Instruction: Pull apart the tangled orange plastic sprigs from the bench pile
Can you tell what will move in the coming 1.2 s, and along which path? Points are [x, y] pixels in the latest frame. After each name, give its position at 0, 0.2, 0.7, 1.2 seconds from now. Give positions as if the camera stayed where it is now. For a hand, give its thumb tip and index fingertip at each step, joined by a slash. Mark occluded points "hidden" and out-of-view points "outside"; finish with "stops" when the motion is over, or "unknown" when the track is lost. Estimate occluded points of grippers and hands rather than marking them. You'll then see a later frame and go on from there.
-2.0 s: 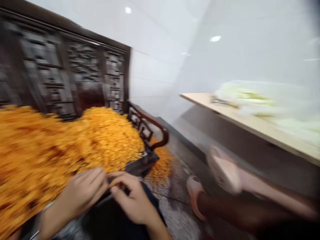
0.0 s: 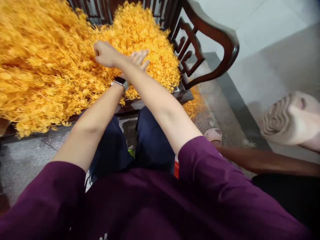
small clump of orange plastic sprigs: hidden [96, 54] [96, 55] [109, 36]
left hand: [144, 71]/[149, 64] [140, 69]/[141, 55] [139, 72]/[140, 58] [131, 64]/[126, 54]

